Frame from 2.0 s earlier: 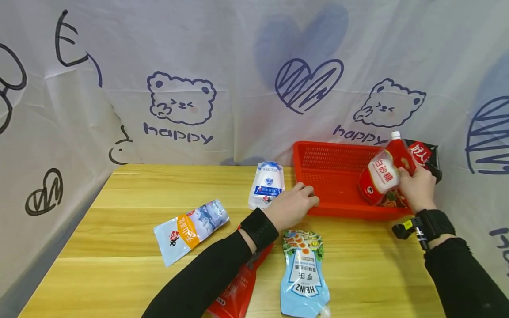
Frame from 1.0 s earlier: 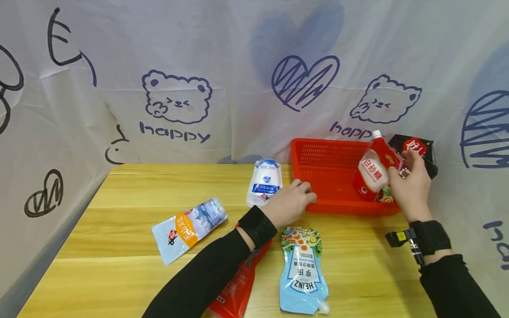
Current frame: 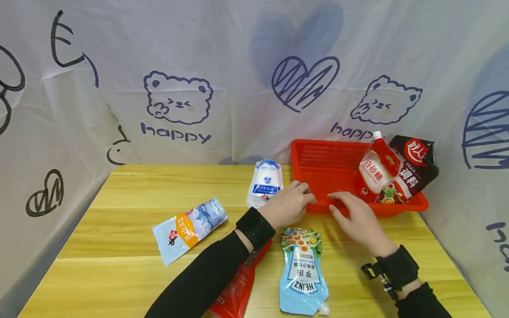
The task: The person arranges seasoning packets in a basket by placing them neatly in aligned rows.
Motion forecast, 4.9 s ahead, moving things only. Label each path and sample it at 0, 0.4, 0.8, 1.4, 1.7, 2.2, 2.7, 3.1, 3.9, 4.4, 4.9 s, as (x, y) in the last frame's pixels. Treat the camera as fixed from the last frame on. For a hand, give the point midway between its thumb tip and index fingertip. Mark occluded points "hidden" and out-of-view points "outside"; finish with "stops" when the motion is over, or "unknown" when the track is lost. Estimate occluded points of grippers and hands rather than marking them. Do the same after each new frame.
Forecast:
red dried chili packet with window: (238, 285) (238, 285) (238, 285) (238, 285) (238, 285) (240, 269) (240, 269) (245, 256) (247, 218) (246, 215) (251, 218)
left hand: (307, 202) (304, 203) (283, 188) (244, 199) (238, 217) (239, 233) (242, 231) (243, 219) (239, 195) (240, 197) (244, 200)
right hand: (323, 200) (321, 202) (322, 202) (322, 202) (321, 202) (321, 202) (321, 202) (322, 202) (309, 192) (272, 191) (261, 194)

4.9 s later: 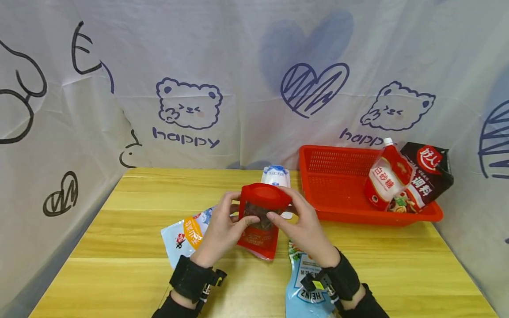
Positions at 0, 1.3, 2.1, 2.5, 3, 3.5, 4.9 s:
red dried chili packet with window: (260, 221) (261, 212) (258, 210) (257, 213) (258, 216) (256, 212) (254, 199)
left hand: (251, 205) (253, 205) (249, 209) (248, 213) (250, 215) (240, 203) (232, 198)
right hand: (268, 199) (280, 193) (284, 190) (280, 195) (276, 203) (283, 198) (287, 191)

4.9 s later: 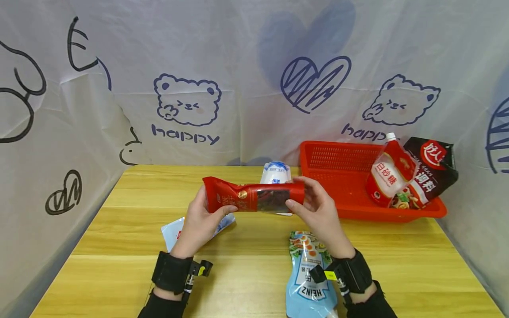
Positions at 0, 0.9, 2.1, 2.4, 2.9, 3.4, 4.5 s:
red dried chili packet with window: (254, 197) (256, 206) (254, 190) (253, 190) (252, 193) (258, 200) (267, 216)
left hand: (231, 196) (237, 201) (241, 192) (247, 194) (245, 196) (249, 201) (258, 212)
right hand: (287, 189) (270, 206) (274, 200) (272, 199) (271, 201) (281, 191) (280, 207)

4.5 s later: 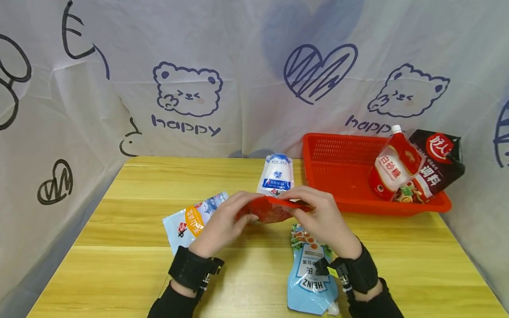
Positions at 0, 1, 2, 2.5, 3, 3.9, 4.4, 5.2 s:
red dried chili packet with window: (268, 209) (342, 158) (375, 166) (373, 166) (372, 167) (378, 163) stops
left hand: (259, 205) (286, 183) (317, 199) (318, 199) (317, 199) (315, 200) (285, 188) (213, 191)
right hand: (281, 201) (358, 143) (380, 145) (378, 146) (375, 145) (325, 198) stops

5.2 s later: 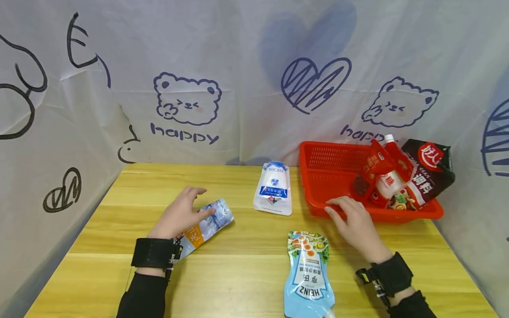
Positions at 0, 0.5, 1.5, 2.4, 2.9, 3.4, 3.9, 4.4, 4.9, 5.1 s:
light blue salt packet with orange band: (200, 231) (201, 231) (201, 228) (223, 208) (248, 215) (258, 216) (260, 214) (258, 209) stops
left hand: (211, 198) (213, 212) (215, 208) (229, 187) (251, 197) (255, 199) (255, 201) (252, 209) stops
right hand: (321, 205) (321, 205) (318, 199) (274, 186) (266, 191) (268, 194) (273, 191) (276, 187) (269, 193) (266, 198)

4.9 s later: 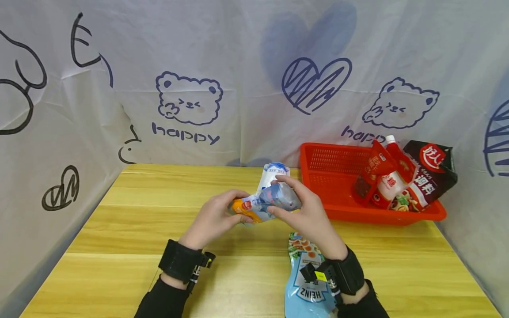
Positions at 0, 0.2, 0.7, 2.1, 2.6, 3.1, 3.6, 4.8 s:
light blue salt packet with orange band: (258, 206) (258, 208) (256, 212) (261, 197) (259, 198) (260, 206) (262, 214) (268, 199)
left hand: (249, 207) (249, 207) (249, 209) (239, 188) (238, 192) (242, 196) (247, 201) (245, 189)
right hand: (270, 192) (266, 197) (263, 205) (280, 189) (278, 189) (268, 200) (263, 208) (273, 193)

